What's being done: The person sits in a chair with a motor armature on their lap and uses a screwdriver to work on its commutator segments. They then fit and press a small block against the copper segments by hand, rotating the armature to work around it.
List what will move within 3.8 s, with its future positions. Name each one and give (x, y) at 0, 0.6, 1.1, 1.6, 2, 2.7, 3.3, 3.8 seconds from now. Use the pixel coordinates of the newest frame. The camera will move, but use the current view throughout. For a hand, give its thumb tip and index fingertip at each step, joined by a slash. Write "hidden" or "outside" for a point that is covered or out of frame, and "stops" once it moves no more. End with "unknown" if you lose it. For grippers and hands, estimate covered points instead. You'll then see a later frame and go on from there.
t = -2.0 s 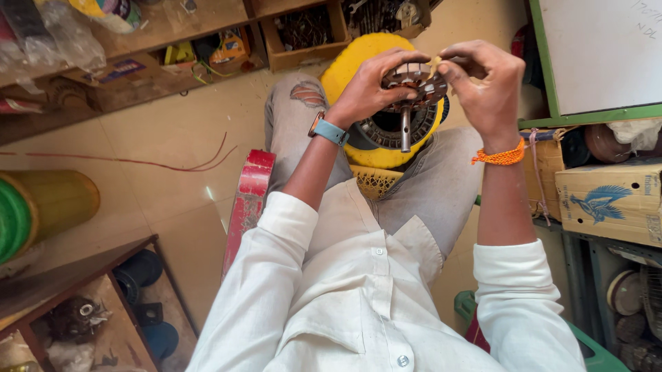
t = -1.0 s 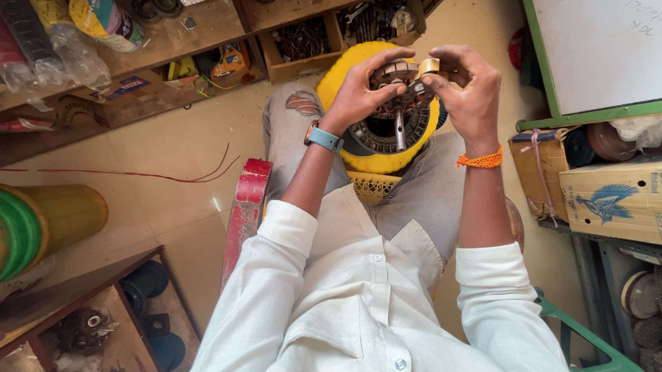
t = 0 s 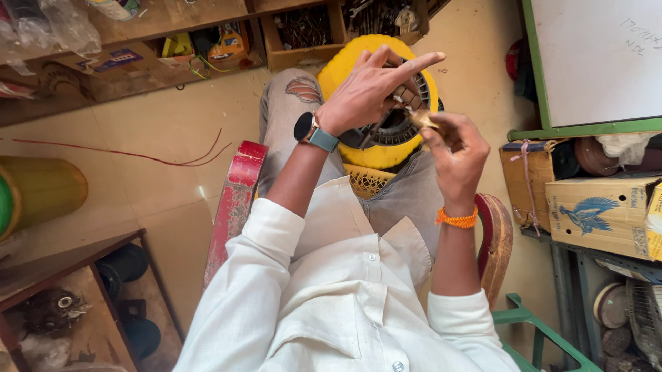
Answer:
motor armature with shaft and copper coils: (398, 93) (398, 97) (398, 97) (398, 97) (403, 102) (409, 80) (407, 75) (403, 71)
small tan insulating strip: (423, 120) (438, 161) (435, 164) (427, 158) (455, 146) (437, 100) (425, 84) (426, 80)
left hand: (395, 105)/(443, 50) (421, 157)/(435, 134) (413, 149)/(433, 135) (415, 148)/(437, 127) (393, 114)/(420, 81) (409, 82)/(409, 54) (411, 81)/(426, 41) (413, 78)/(423, 16)
right hand: (424, 129)/(435, 118) (453, 156)/(444, 141) (462, 162)/(452, 148) (441, 159)/(444, 138) (456, 152)/(469, 140) (443, 98)/(445, 90) (431, 80)/(457, 47) (437, 73)/(454, 41)

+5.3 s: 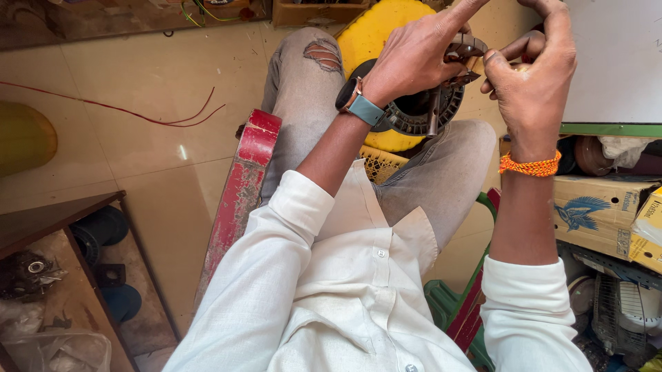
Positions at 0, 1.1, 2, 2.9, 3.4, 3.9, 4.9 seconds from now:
small tan insulating strip: (480, 65) hidden (483, 61) (486, 59) (505, 57) (502, 60) (492, 52)
left hand: (479, 61)/outside (477, 60)/outside (470, 75)/outside (464, 74)/(488, 43) (472, 62)/(492, 39) (470, 65)/(490, 44) (470, 66)/(487, 45)
right hand: (493, 55)/(522, 1) (493, 40)/(501, 14) (487, 45)/(488, 23) (494, 46)/(507, 8) (502, 77)/(515, 48) (500, 72)/(515, 54) (487, 69)/(500, 63)

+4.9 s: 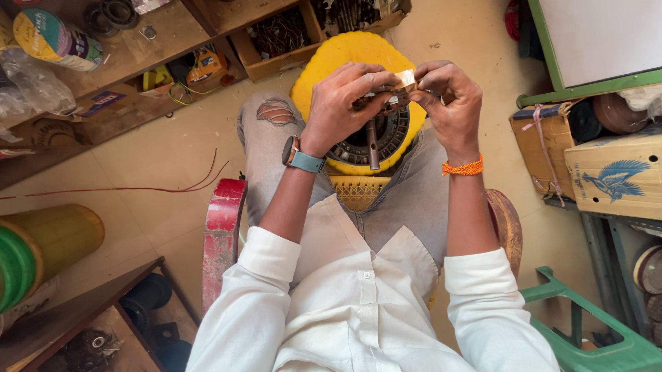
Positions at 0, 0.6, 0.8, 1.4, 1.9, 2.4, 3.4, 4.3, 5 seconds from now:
right hand: (408, 94)/(421, 84) (408, 91)/(417, 79) (407, 91)/(415, 80) (407, 90)/(411, 80) (414, 91)/(412, 57) (406, 86)/(408, 67) (415, 89)/(416, 64) (405, 93)/(418, 50) (403, 106)/(419, 53)

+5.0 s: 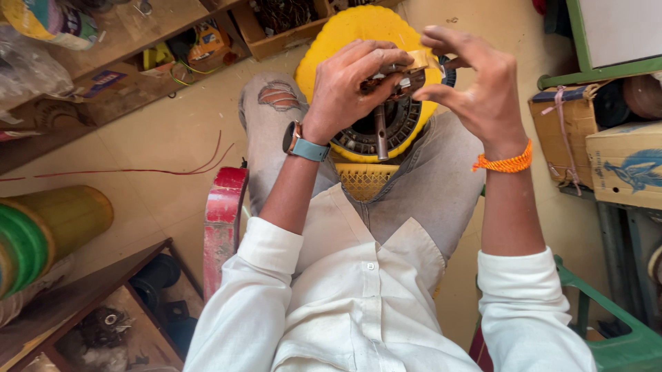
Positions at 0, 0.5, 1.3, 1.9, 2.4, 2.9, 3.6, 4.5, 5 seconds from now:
motor armature with shaft and copper coils: (395, 82) (396, 83) (409, 86) (414, 86) (410, 91) (403, 86) stops
left hand: (398, 78)/(404, 57) (396, 81)/(404, 58) (404, 83)/(415, 59) (413, 72)/(438, 51) (406, 78)/(430, 55) (403, 72)/(428, 50) (403, 75)/(429, 53) (404, 78)/(428, 54) (404, 81)/(431, 57)
right hand: (414, 95)/(435, 34) (426, 70)/(437, 53) (447, 84)/(450, 68) (437, 78)/(447, 61) (439, 69)/(442, 62) (436, 71)/(441, 56) (428, 75)/(436, 66) (427, 82)/(429, 78) (428, 80)/(434, 73)

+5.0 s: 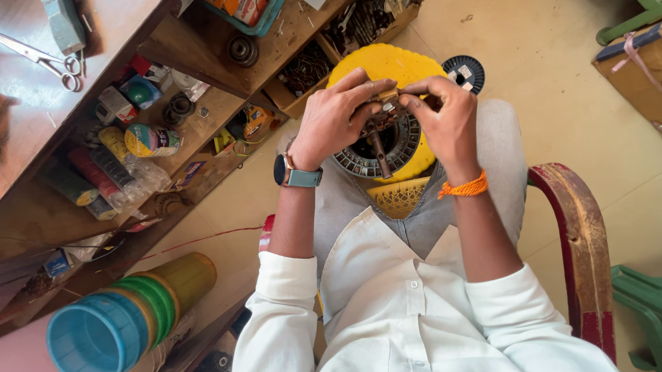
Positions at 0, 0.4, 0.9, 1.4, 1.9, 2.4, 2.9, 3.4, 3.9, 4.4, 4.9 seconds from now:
motor armature with shaft and copper coils: (378, 113) (379, 113) (383, 112) (383, 121) (380, 137) (362, 123) (362, 107) (365, 107) (368, 118) (373, 116) (375, 112)
small tan insulating strip: (388, 96) (387, 95) (390, 98) (396, 115) (400, 134) (393, 128) (389, 117) (390, 116) (393, 122) (398, 125) (399, 123)
thin copper winding wire: hidden hidden hidden hidden hidden hidden (414, 112) (409, 102) (413, 110) (419, 144) (417, 159)
left hand: (378, 107)/(392, 82) (378, 108)/(392, 81) (379, 111)/(394, 81) (386, 127)/(406, 97) (391, 160)/(375, 106) (349, 154)/(340, 107) (343, 143)/(342, 110) (370, 147)/(379, 103) (377, 147)/(384, 105) (377, 146)/(386, 111) (382, 141)/(388, 111)
right hand: (403, 98)/(408, 91) (402, 99)/(398, 81) (404, 100)/(402, 86) (407, 114)/(404, 102) (414, 136)/(410, 124) (417, 98)/(410, 87) (420, 109)/(416, 94) (410, 87)/(415, 78) (422, 97)/(427, 93) (428, 143)/(433, 140) (420, 163)/(425, 160)

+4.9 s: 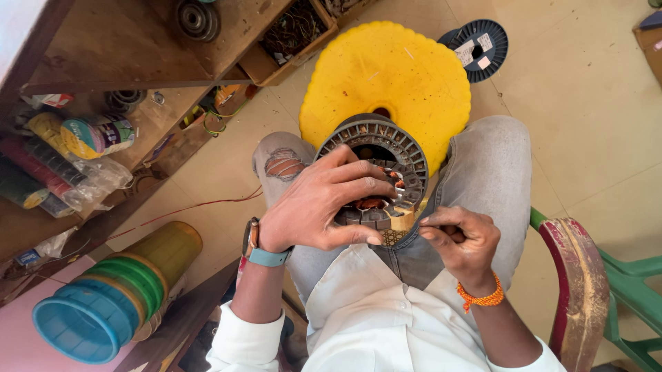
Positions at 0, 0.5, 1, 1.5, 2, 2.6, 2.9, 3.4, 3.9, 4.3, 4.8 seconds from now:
motor armature with shaft and copper coils: (372, 196) (376, 204) (392, 225) (414, 225) (419, 231) (411, 231) (405, 227) (366, 217) (357, 217) (355, 217) (354, 211)
small tan insulating strip: (402, 218) (406, 224) (413, 226) (413, 230) (418, 230) (413, 231) (409, 226) (401, 216) (401, 222) stops
thin copper winding wire: (418, 222) hidden hidden hidden hidden hidden hidden hidden (407, 228) (395, 200) (407, 175)
left hand: (380, 248)/(390, 192) (386, 257)/(395, 209) (403, 254)/(431, 224) (408, 238)/(435, 222) (403, 232)/(436, 228) (398, 229)/(437, 226) (391, 228)/(431, 219) (378, 254)/(379, 253) (389, 243)/(382, 237) (381, 237)/(374, 234) (393, 236)/(386, 225)
right hand: (421, 231)/(428, 221) (414, 232)/(418, 223) (399, 229)/(404, 221) (410, 227)/(410, 221) (403, 236)/(397, 229) (392, 266)/(383, 255) (373, 271)/(371, 262) (387, 273)/(388, 270) (415, 231)/(425, 228) (406, 198)/(407, 195) (427, 176)/(421, 173)

